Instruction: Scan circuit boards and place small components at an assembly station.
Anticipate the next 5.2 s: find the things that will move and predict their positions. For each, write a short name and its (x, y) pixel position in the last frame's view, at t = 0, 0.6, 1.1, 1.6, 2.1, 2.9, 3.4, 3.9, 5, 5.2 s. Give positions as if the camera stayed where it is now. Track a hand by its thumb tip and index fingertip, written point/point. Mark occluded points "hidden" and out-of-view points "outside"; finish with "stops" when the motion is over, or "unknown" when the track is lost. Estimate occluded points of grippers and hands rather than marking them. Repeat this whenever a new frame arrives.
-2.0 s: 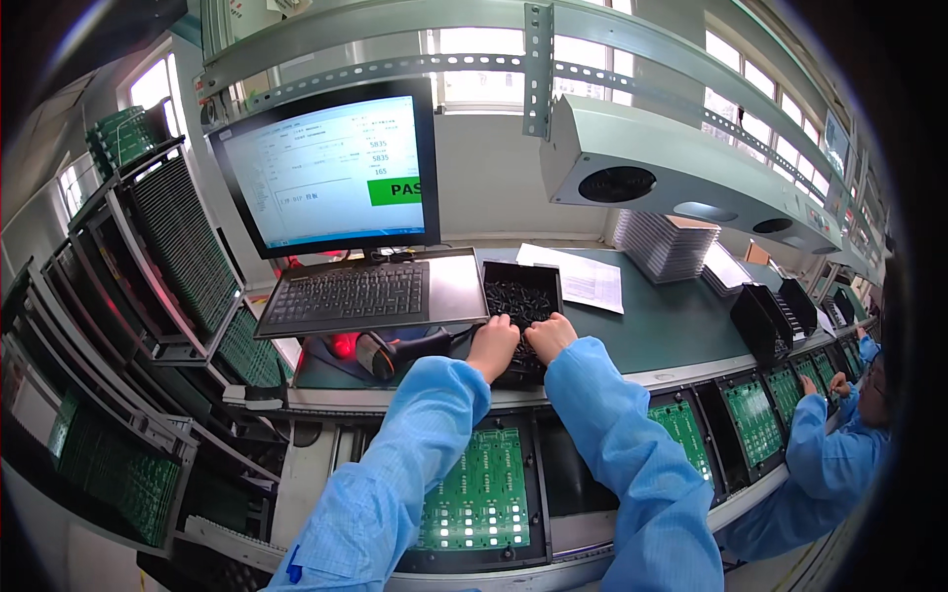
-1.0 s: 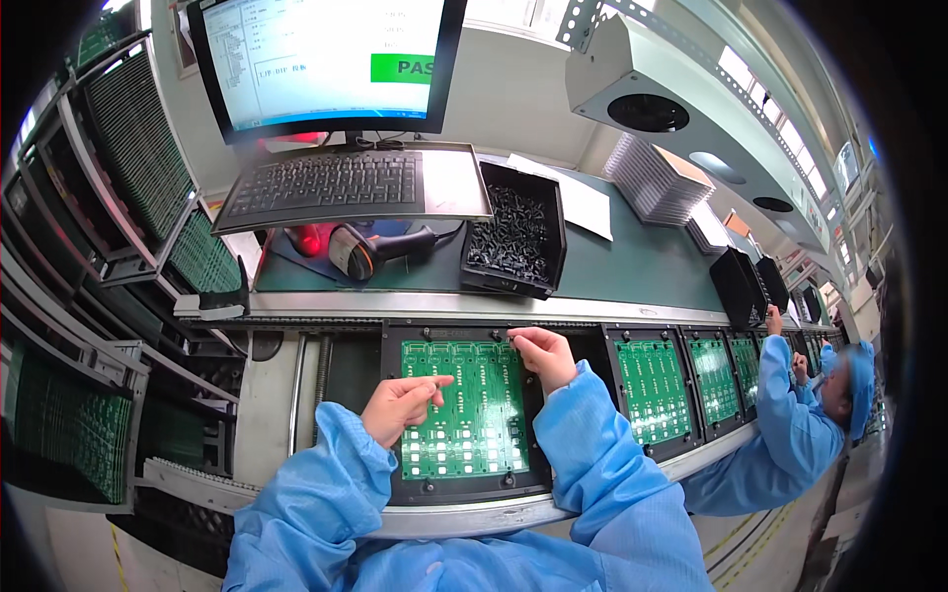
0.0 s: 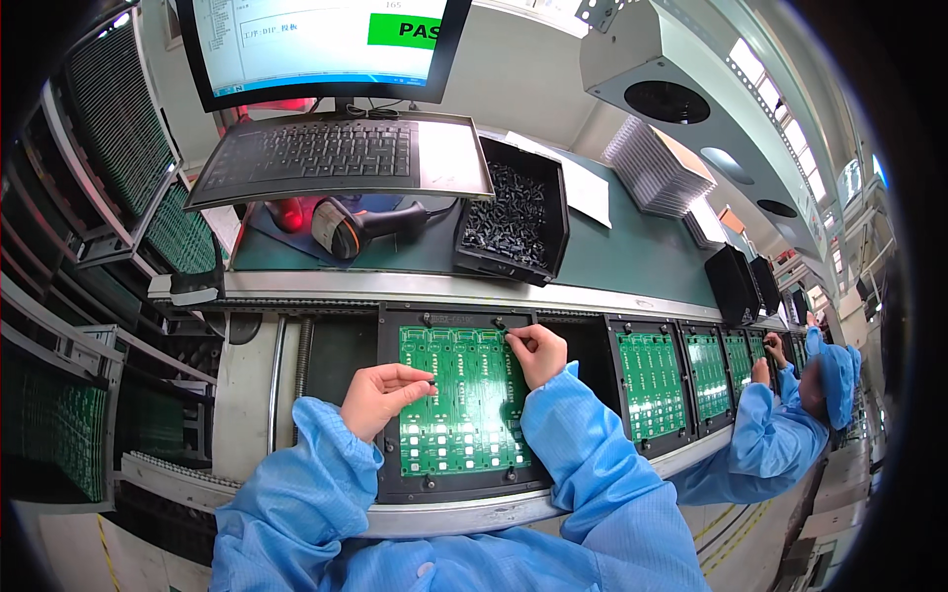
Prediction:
small black component: (432, 382) (409, 355) (407, 331) (413, 332) (426, 333) hidden hidden hidden hidden hidden
small black components: (508, 336) (508, 339) (535, 341) (519, 342) (514, 346) (514, 339) (515, 332) (520, 334) (518, 340) (529, 344)
left hand: (425, 388)/(431, 378) (404, 360)/(403, 351) (404, 333)/(401, 329) (409, 336)/(406, 330) (420, 340)/(418, 336) (402, 319)/(406, 307) (393, 356)/(388, 332) (403, 358)/(404, 348) (470, 337)/(473, 329) (470, 334)/(473, 327)
right hand: (510, 339)/(514, 332) (512, 342)/(514, 336) (545, 347)/(535, 337) (533, 345)/(533, 321) (526, 344)/(523, 330) (521, 331)/(517, 326) (520, 336)/(518, 329) (523, 336)/(523, 329) (521, 344)/(523, 342) (532, 349)/(534, 344)

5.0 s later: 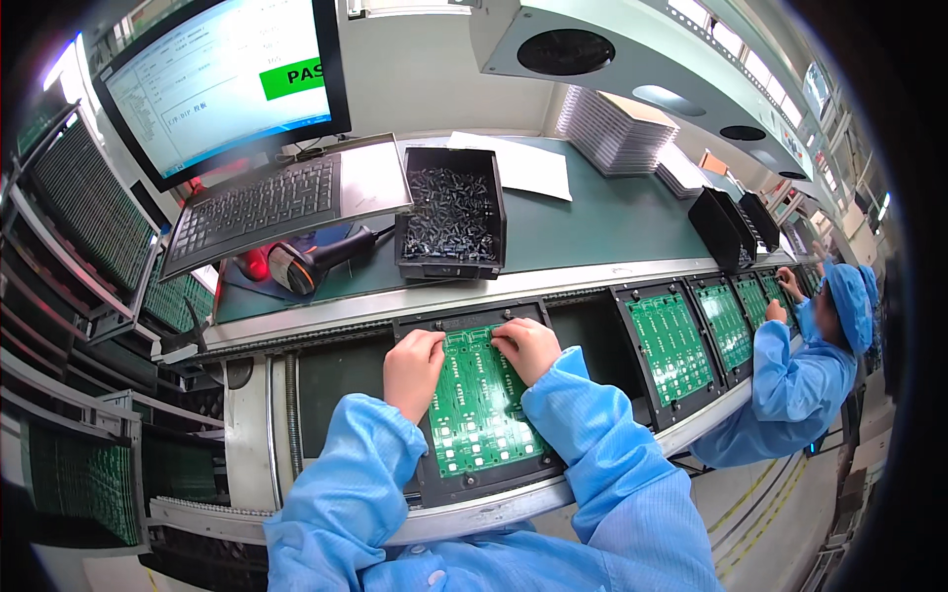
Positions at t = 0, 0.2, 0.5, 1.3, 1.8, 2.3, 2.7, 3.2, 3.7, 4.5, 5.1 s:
black board carrier tray: hidden hidden hidden hidden hidden hidden hidden outside outside (254, 482) (295, 429)
small black components: (493, 337) (504, 338) (519, 332) (517, 335) (515, 335) (514, 336) hidden hidden hidden hidden hidden
left hand: (438, 343)/(440, 335) (440, 341)/(442, 333) (442, 340)/(443, 333) (455, 347)/(453, 342) (458, 344)/(458, 339) (461, 342)/(459, 340) (471, 347)/(473, 328) outside outside (244, 551)/(225, 521) (265, 480)/(253, 450)
right hand: (498, 341)/(500, 338) (509, 343)/(510, 338) (523, 337)/(525, 334) (520, 340)/(522, 337) (520, 339)/(522, 335) (519, 341)/(521, 337) (555, 320)/(552, 316) outside outside (389, 517)/(384, 481) (399, 496)/(412, 464)

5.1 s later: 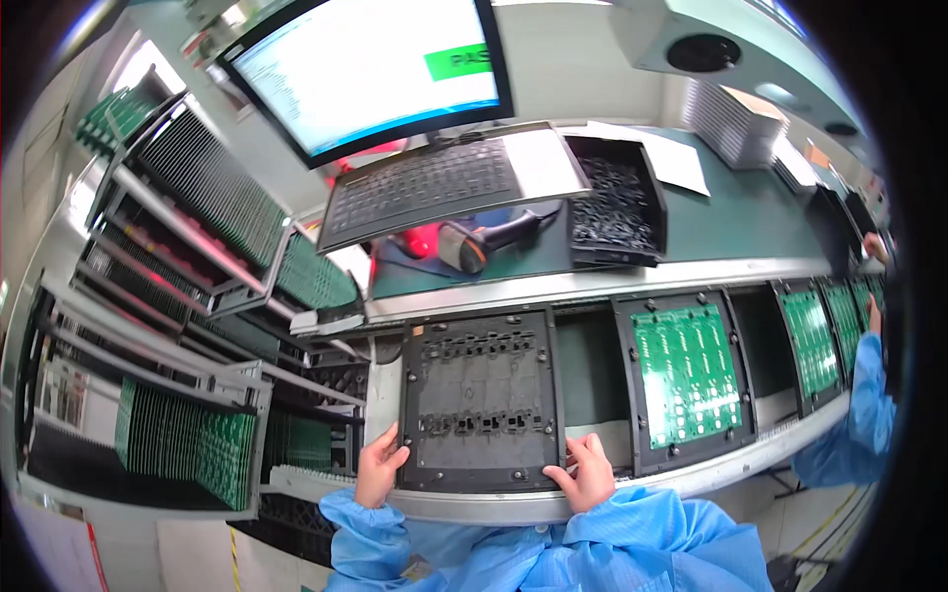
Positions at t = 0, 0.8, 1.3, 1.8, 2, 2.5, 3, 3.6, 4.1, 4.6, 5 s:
handheld barcode scanner: (477, 243) (477, 243) (477, 243) (477, 239) (480, 250) (489, 325) (498, 330) (472, 235) stops
black board carrier tray: (481, 401) (470, 417) stops
green circuit board: hidden (231, 450) (294, 475) (390, 431) (392, 430) (396, 431) (396, 430) (399, 424) (502, 371) (483, 397) (490, 392)
left hand: (408, 451)/(399, 422) (235, 449)/(260, 425) (310, 488)/(317, 476) (414, 485)/(435, 483) (424, 485)/(441, 483) (428, 486)/(440, 481) (428, 486)/(441, 478) (436, 482)/(448, 479) (591, 494)/(554, 451) (470, 482)/(482, 446) (475, 469)/(489, 442)
right hand: (546, 472)/(562, 442) (548, 451)/(543, 433) (562, 442)/(563, 405) (511, 248)/(481, 219) (496, 260)/(478, 234) (517, 319)/(505, 304) (521, 321)/(512, 307) (495, 248)/(475, 214) (566, 478)/(556, 411) (538, 434)/(516, 426) (544, 446)/(512, 450)

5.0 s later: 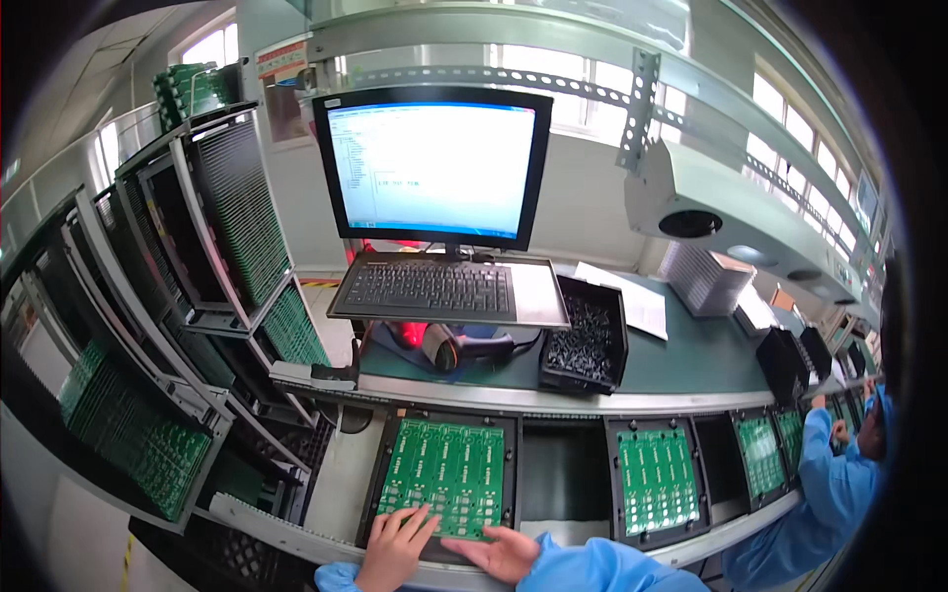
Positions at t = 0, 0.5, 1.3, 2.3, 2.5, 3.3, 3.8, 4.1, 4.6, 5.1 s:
green circuit board: (443, 477) (510, 488) stops
left hand: (419, 540)/(436, 517) (408, 487)/(405, 479) unknown
right hand: (484, 529)/(453, 531) (462, 435)/(460, 448) outside outside outside unknown

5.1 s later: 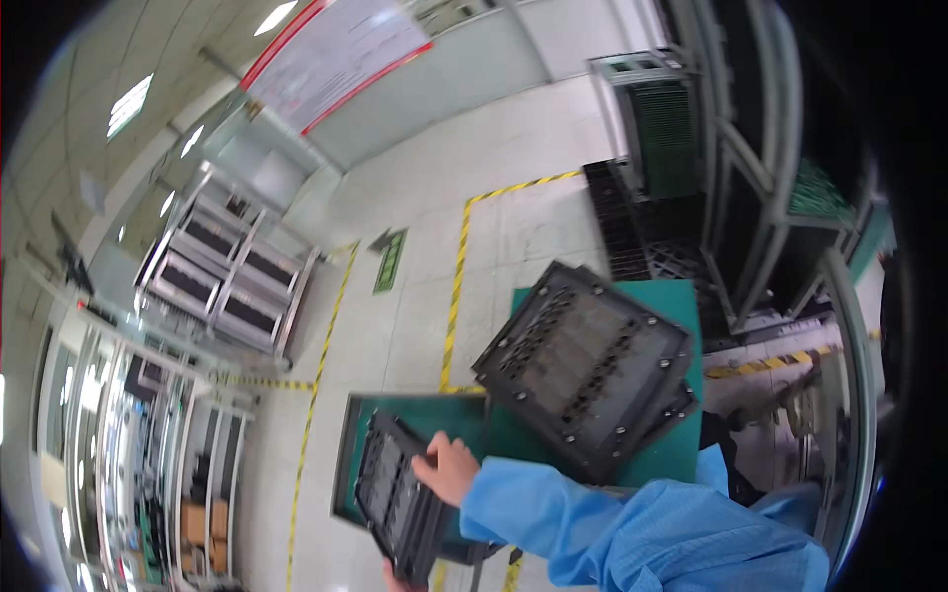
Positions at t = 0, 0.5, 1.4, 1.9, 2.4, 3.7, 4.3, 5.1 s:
stack of black carrier trays: (400, 493) (509, 366) hidden hidden hidden hidden hidden hidden
left hand: (382, 562)/(397, 554) (473, 469)/(487, 446) unknown
right hand: (415, 461)/(435, 453) (614, 306)/(618, 313) unknown

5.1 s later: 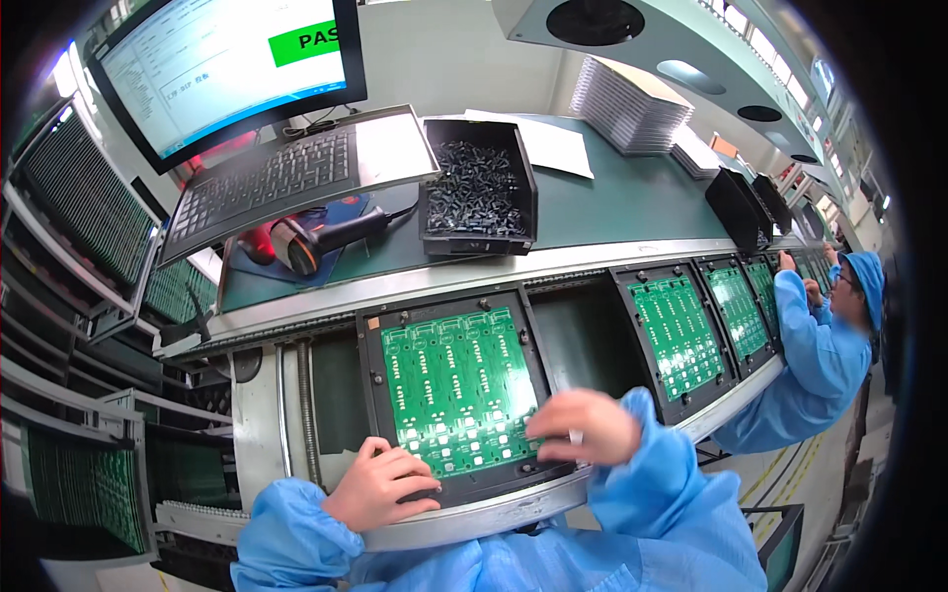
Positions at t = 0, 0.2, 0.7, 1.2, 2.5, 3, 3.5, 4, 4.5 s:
small black component: hidden hidden hidden hidden (552, 278) (525, 306) (527, 310) (529, 311) hidden
small black component: hidden hidden hidden hidden (479, 219) (412, 340) (412, 333) (421, 324) (423, 324)
left hand: (434, 506)/(434, 488) (432, 492)/(434, 483) (430, 483)/(435, 474) (453, 210)/(457, 211) (477, 214)/(472, 213) (399, 350)/(411, 341) (398, 343)/(408, 326) (415, 330)/(419, 320) (420, 328)/(418, 321)
right hand: (545, 448)/(536, 430) (544, 477)/(535, 463) (543, 457)/(532, 450) (490, 217)/(485, 213) (558, 272)/(547, 266) (529, 312)/(528, 303) (531, 311)/(532, 305) (534, 315)/(534, 310) (572, 308)/(554, 296)

